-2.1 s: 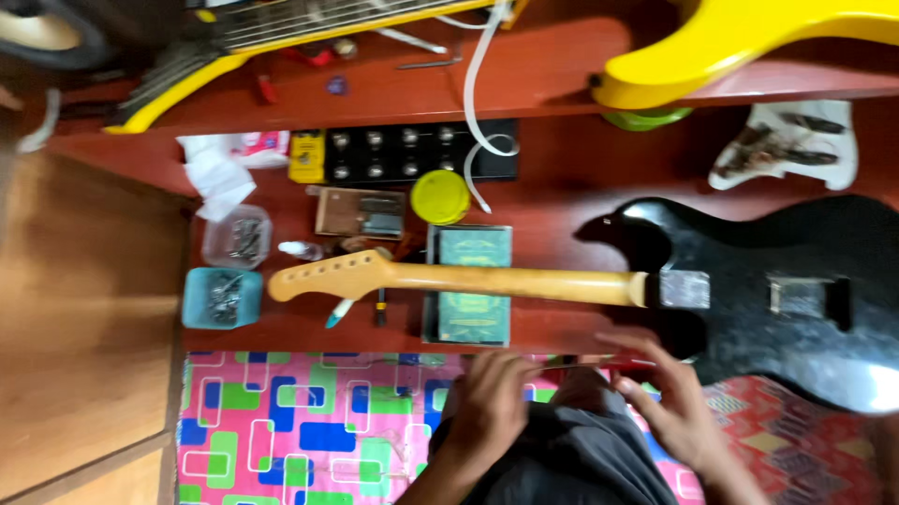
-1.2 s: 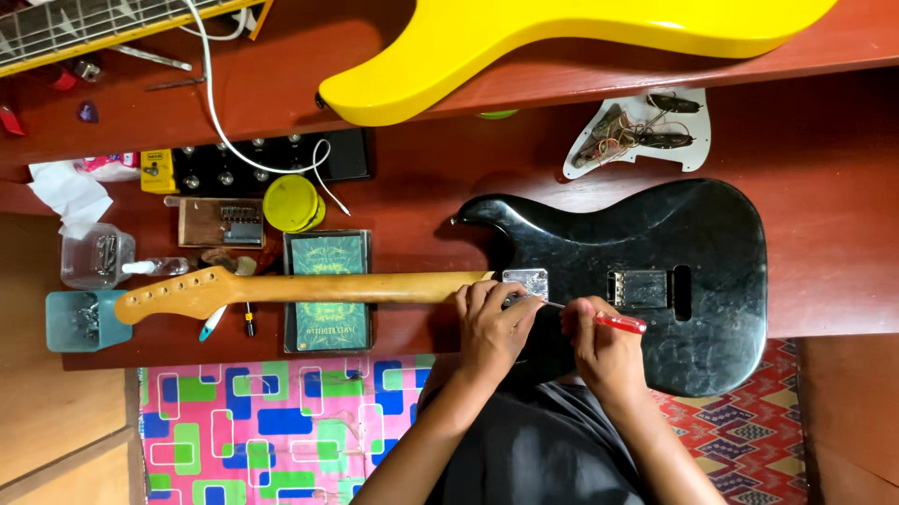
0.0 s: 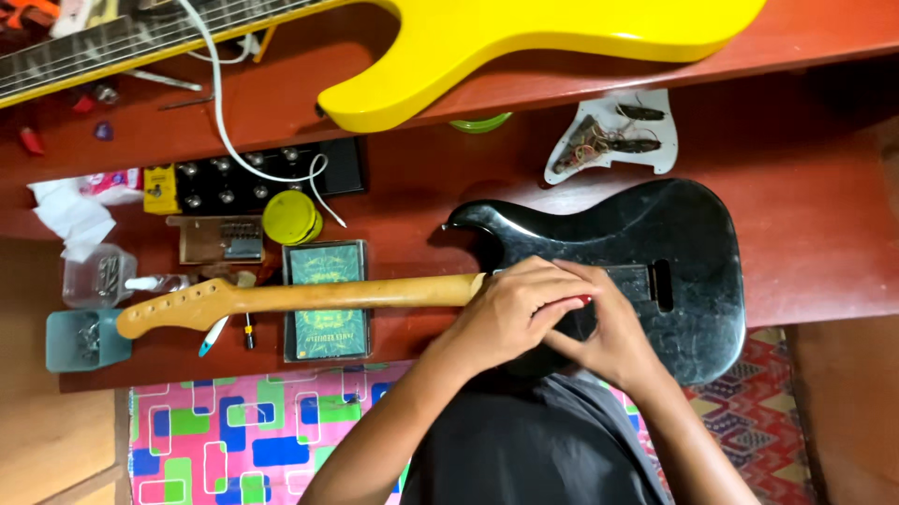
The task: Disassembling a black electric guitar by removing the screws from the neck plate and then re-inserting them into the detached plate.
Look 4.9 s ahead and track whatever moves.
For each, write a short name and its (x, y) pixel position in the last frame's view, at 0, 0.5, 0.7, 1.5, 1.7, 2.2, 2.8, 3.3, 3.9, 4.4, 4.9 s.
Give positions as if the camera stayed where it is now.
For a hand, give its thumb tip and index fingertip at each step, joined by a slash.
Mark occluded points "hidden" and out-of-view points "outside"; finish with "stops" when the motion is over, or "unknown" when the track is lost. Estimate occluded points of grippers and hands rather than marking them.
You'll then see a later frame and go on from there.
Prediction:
red-handled screwdriver: (579, 299) (485, 291) (418, 302) (432, 289) (432, 291) (577, 308) (588, 313) (583, 303) (573, 295) (569, 292) (577, 291)
black electric guitar: (527, 260) (527, 260) (520, 287) (525, 286) (523, 286) (551, 243) stops
green box: (326, 300) (326, 300) (325, 308) (433, 302) (456, 305) (453, 301) stops
left hand: (576, 300)/(597, 288) (331, 332)/(267, 330) (338, 334)/(279, 322) (451, 333)/(390, 307) (473, 336)/(413, 305) (454, 337)/(438, 324) (530, 300)/(532, 306) (558, 301)/(571, 273) (592, 304)/(586, 289) (603, 291)/(569, 292) (611, 307)/(608, 274)
right hand: (544, 336)/(558, 266) (485, 298)/(477, 305) (417, 341)/(408, 279) (433, 315)/(434, 285) (431, 316)/(431, 281) (589, 282)/(557, 290) (589, 299)/(583, 319) (564, 296)/(568, 300) (565, 302)/(577, 293) (559, 296)/(563, 282) (568, 292)/(571, 256)

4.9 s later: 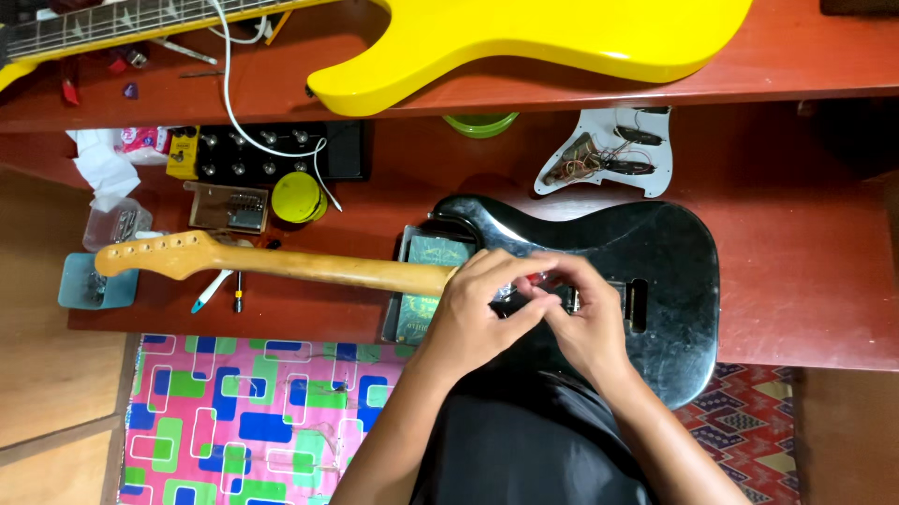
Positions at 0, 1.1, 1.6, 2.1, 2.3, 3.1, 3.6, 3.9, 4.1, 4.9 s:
red-handled screwdriver: (528, 283) (531, 279) (524, 283) (525, 291) (527, 291) (543, 270) (528, 284) (525, 300) (516, 284) (521, 278)
left hand: (552, 300)/(552, 268) (553, 301)/(553, 264) (540, 290)/(533, 281) (558, 285)/(528, 279) (555, 290)/(554, 273) (572, 280)/(548, 263) (547, 294)/(539, 271) (542, 306)/(520, 289) (526, 289)/(531, 279) (528, 287)/(520, 276)
right hand: (525, 287)/(531, 252) (524, 290)/(525, 267) (522, 299)/(524, 268) (515, 300)/(522, 276) (533, 298)/(542, 260) (531, 284)/(543, 265) (518, 294)/(525, 277) (515, 303)/(519, 288) (525, 293)/(536, 265) (522, 293)/(533, 263)

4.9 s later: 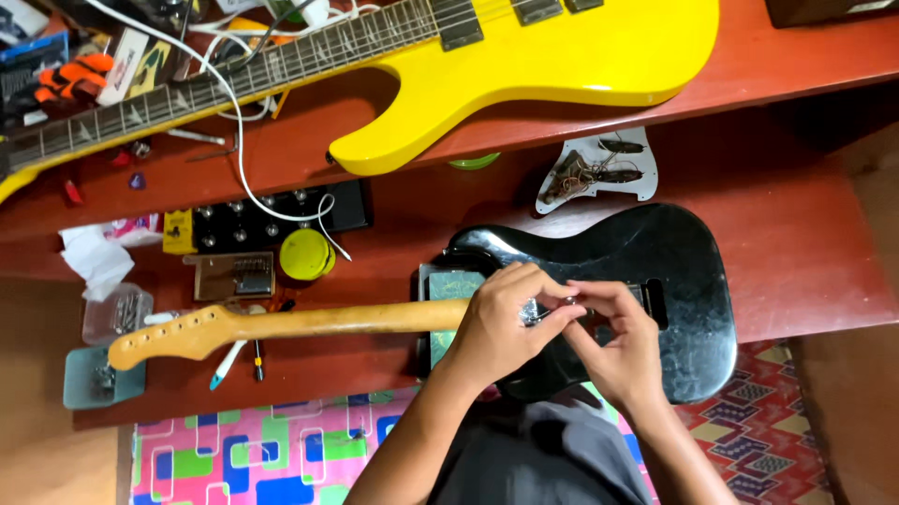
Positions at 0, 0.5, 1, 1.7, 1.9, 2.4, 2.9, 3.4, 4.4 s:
red-handled screwdriver: (565, 302) (563, 296) (574, 288) (568, 294) (575, 292) (571, 296) (583, 301) (578, 303) (676, 252)
left hand: (579, 310)/(569, 301) (598, 292)/(564, 291) (612, 292)/(587, 270) (605, 285)/(572, 283) (588, 292)/(589, 285) (601, 295)/(579, 286) (544, 323)/(544, 321) (547, 317)/(544, 318) (555, 301)/(541, 305)
right hand: (563, 315)/(569, 284) (555, 305)/(560, 285) (565, 298)/(568, 277) (554, 316)/(561, 285) (566, 305)/(578, 262) (562, 310)/(568, 286) (590, 310)/(584, 282) (574, 304)/(577, 291) (688, 242)/(691, 218)

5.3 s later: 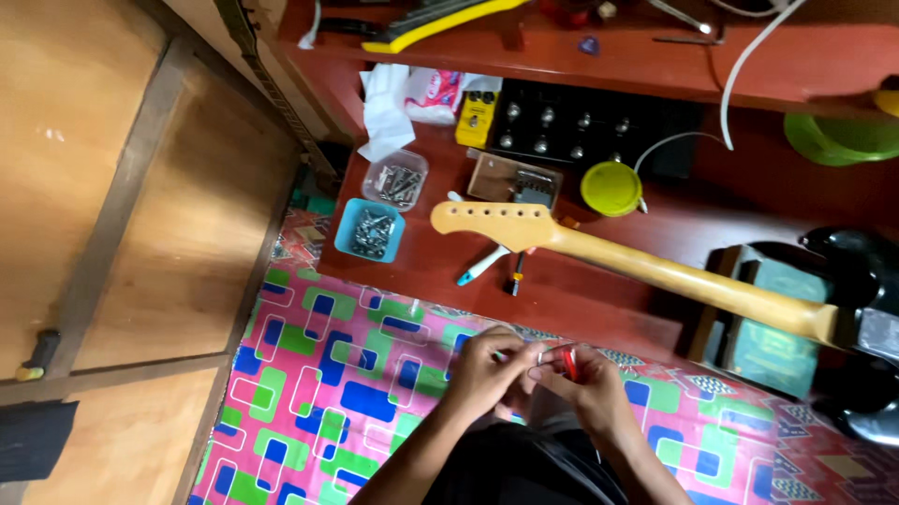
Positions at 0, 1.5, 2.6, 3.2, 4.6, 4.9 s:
red-handled screwdriver: (565, 361) (425, 253) hidden (724, 437) outside outside
teal plastic container of hardware: (369, 231) (324, 186) (395, 179) (405, 187) stops
clear plastic container of screws: (395, 181) (405, 198) (383, 236) (387, 244) stops
left hand: (540, 346)/(528, 375) (293, 182)/(295, 202) (364, 169)/(359, 159) (635, 387)/(665, 377) (877, 319)/(898, 316) (883, 317)/outside
right hand: (533, 374)/(538, 363) (388, 231)/(383, 222) (358, 273)/(371, 261) (754, 454)/(715, 430) outside outside

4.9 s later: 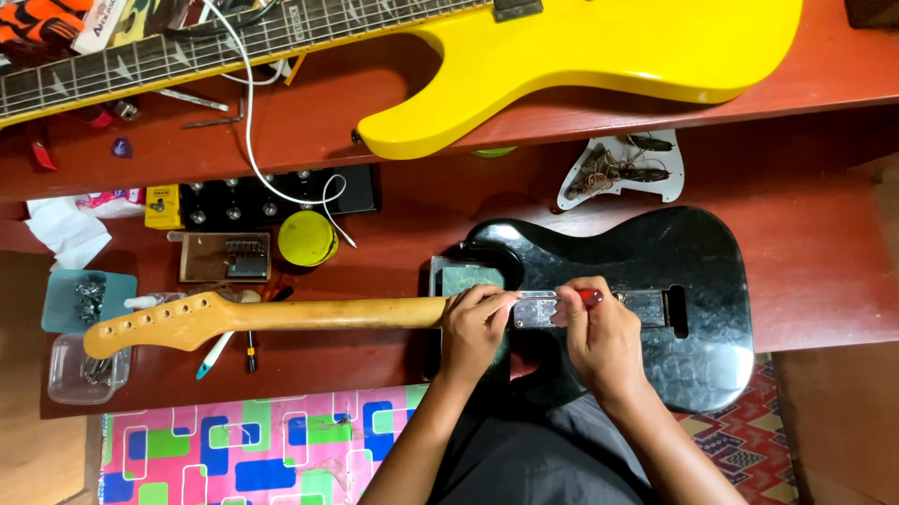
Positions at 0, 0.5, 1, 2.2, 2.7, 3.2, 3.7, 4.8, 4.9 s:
red-handled screwdriver: (565, 296) (563, 296) (575, 292) (549, 280) (546, 283) (553, 280) (558, 275) (544, 281) (541, 285)
left hand: (508, 301)/(522, 294) (507, 301)/(521, 295) (567, 307)/(583, 282) (570, 287)/(549, 277) (575, 287)/(539, 282) (589, 298)/(581, 272) (574, 286)/(569, 278) (559, 296)/(562, 277) (565, 289)/(545, 277)
right hand: (567, 290)/(565, 294) (561, 293)/(561, 293) (550, 295)/(554, 279) (532, 303)/(541, 274) (527, 295)/(531, 272) (546, 288)/(550, 266) (540, 292)/(556, 262) (540, 296)/(548, 271) (530, 302)/(539, 283)

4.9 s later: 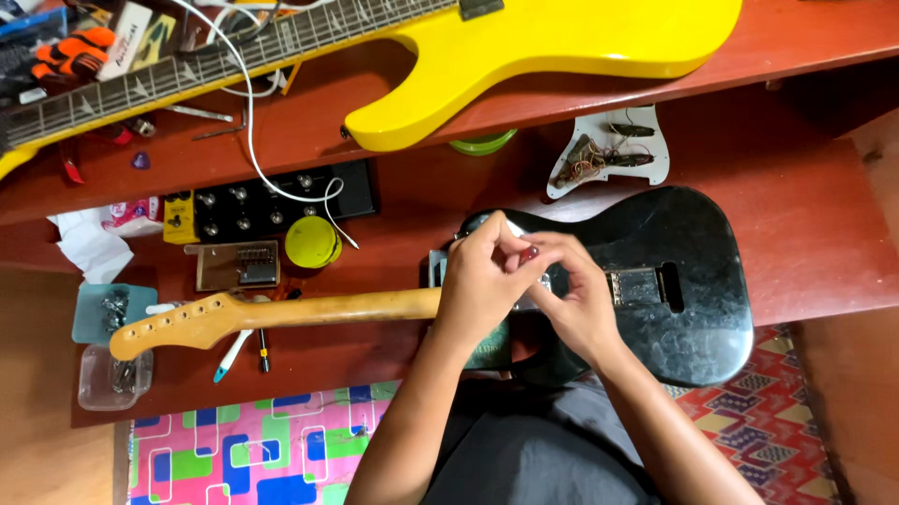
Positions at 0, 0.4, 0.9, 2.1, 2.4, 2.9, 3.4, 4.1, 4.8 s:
red-handled screwdriver: (525, 257) (544, 259) (537, 253) (541, 246) (542, 246) (534, 252) (545, 249) (533, 248) (547, 247)
left hand: (545, 256)/(526, 246) (564, 263)/(547, 251) (568, 261)/(562, 236) (553, 249)/(552, 237) (567, 255)/(558, 235) (551, 254)/(537, 246) (510, 286)/(523, 268) (524, 282)/(515, 280) (524, 279)/(521, 274)
right hand: (518, 276)/(525, 257) (527, 273)/(531, 255) (534, 262)/(540, 235) (537, 263)/(552, 227) (541, 262)/(552, 225) (528, 274)/(537, 248) (543, 255)/(540, 229) (527, 244)/(535, 213) (563, 238)/(557, 218)

